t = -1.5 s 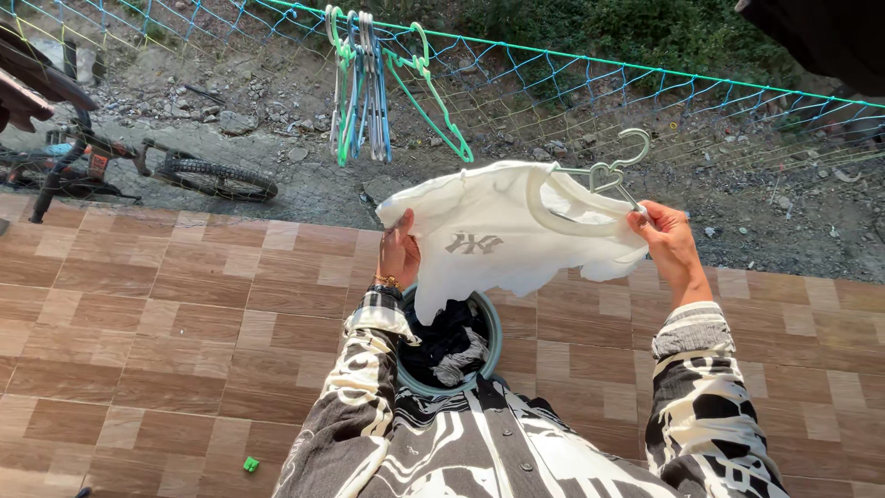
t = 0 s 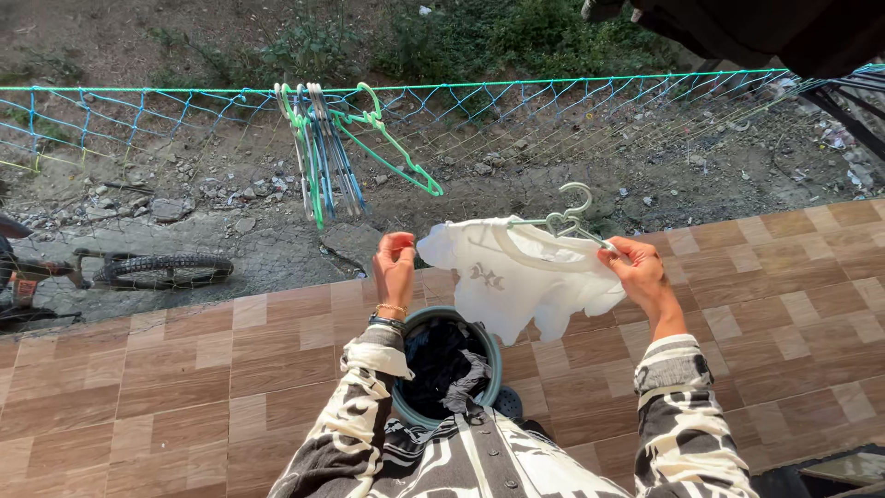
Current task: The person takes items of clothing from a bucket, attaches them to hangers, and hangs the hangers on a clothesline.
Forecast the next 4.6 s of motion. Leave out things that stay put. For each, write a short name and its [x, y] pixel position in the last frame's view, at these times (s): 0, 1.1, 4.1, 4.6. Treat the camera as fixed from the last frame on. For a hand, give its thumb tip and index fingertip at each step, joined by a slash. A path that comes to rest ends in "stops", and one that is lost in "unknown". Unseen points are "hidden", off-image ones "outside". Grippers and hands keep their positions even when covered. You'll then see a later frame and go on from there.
white T-shirt with logo: [523, 277] [484, 277] hidden hidden
pale grey-green hanger: [564, 224] [517, 195] hidden hidden
left hand: [414, 250]/[412, 241] [519, 206]/[524, 211] [533, 29]/[528, 17] [452, 344]/[453, 343]
right hand: [599, 252]/[596, 251] [594, 260]/[597, 235] [551, 86]/[550, 69] [503, 336]/[504, 335]

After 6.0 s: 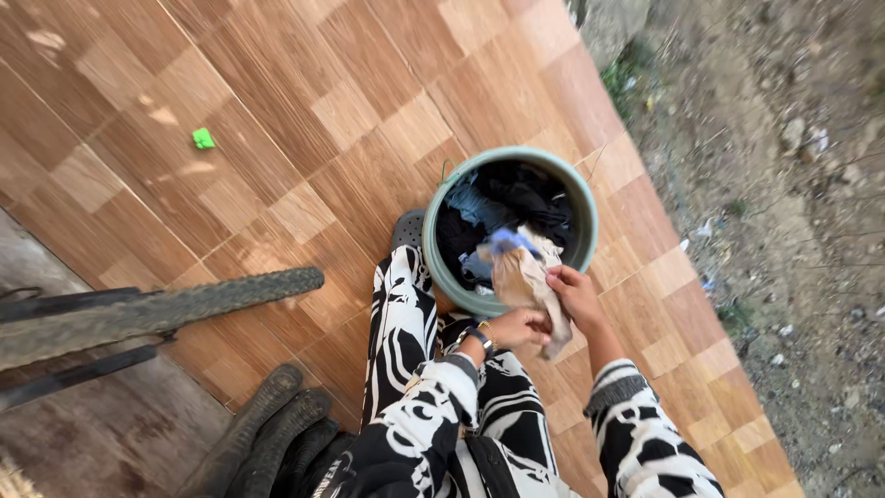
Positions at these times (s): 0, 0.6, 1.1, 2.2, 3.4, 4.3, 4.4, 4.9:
beige shorts with blue waistband: [528, 281] [599, 417] outside [662, 434] outside [625, 429] [655, 444] [764, 441]
left hand: [546, 342]/[549, 335] [520, 276]/[548, 323] [726, 486]/[747, 450] [643, 356]/[668, 317] outside/[701, 461] [527, 346]/[538, 328] [539, 348]/[575, 333] [682, 382]/[786, 359]
right hand: [549, 277]/[546, 274] [634, 494]/[623, 446] [729, 450]/[714, 388] [837, 486]/[806, 476] [583, 417]/[602, 374] [779, 432]/[744, 409] [816, 473]/[775, 440] outside

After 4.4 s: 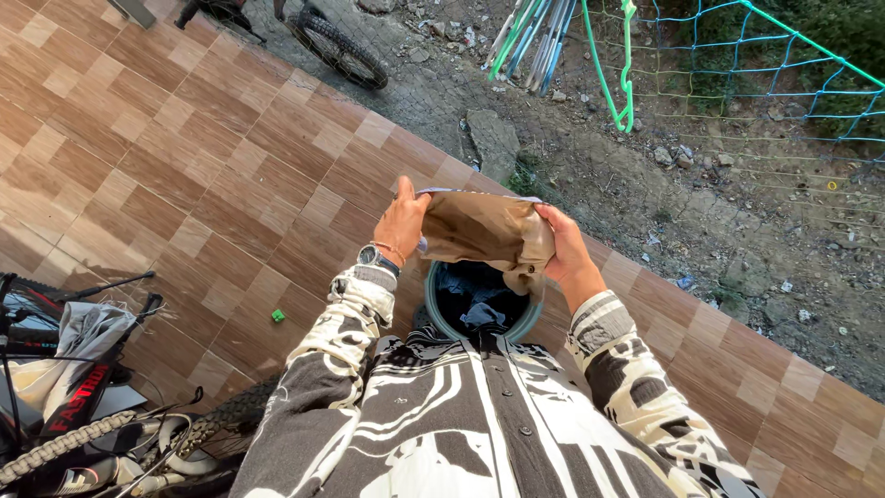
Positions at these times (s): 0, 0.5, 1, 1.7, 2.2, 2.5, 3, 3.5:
beige shorts with blue waistband: [484, 232] [511, 202] [452, 180] [475, 195] [497, 223] [499, 232] [493, 208] [505, 222]
blue hanger: hidden hidden [577, 11] [649, 104] [532, 218] [538, 207] [519, 185] [531, 184]
left hand: [416, 216]/[425, 204] [466, 197]/[477, 164] [437, 169]/[445, 140] [451, 182]/[468, 153] [481, 201]/[501, 178] [478, 196]/[501, 168] [475, 167]/[492, 156] [501, 184]/[519, 167]
right hand: [541, 203]/[528, 205] [574, 153]/[579, 149] [565, 41]/[573, 40] [683, 142]/[684, 140] [554, 237]/[559, 226] [610, 204]/[592, 199] [552, 212]/[554, 216] [549, 200]/[570, 177]

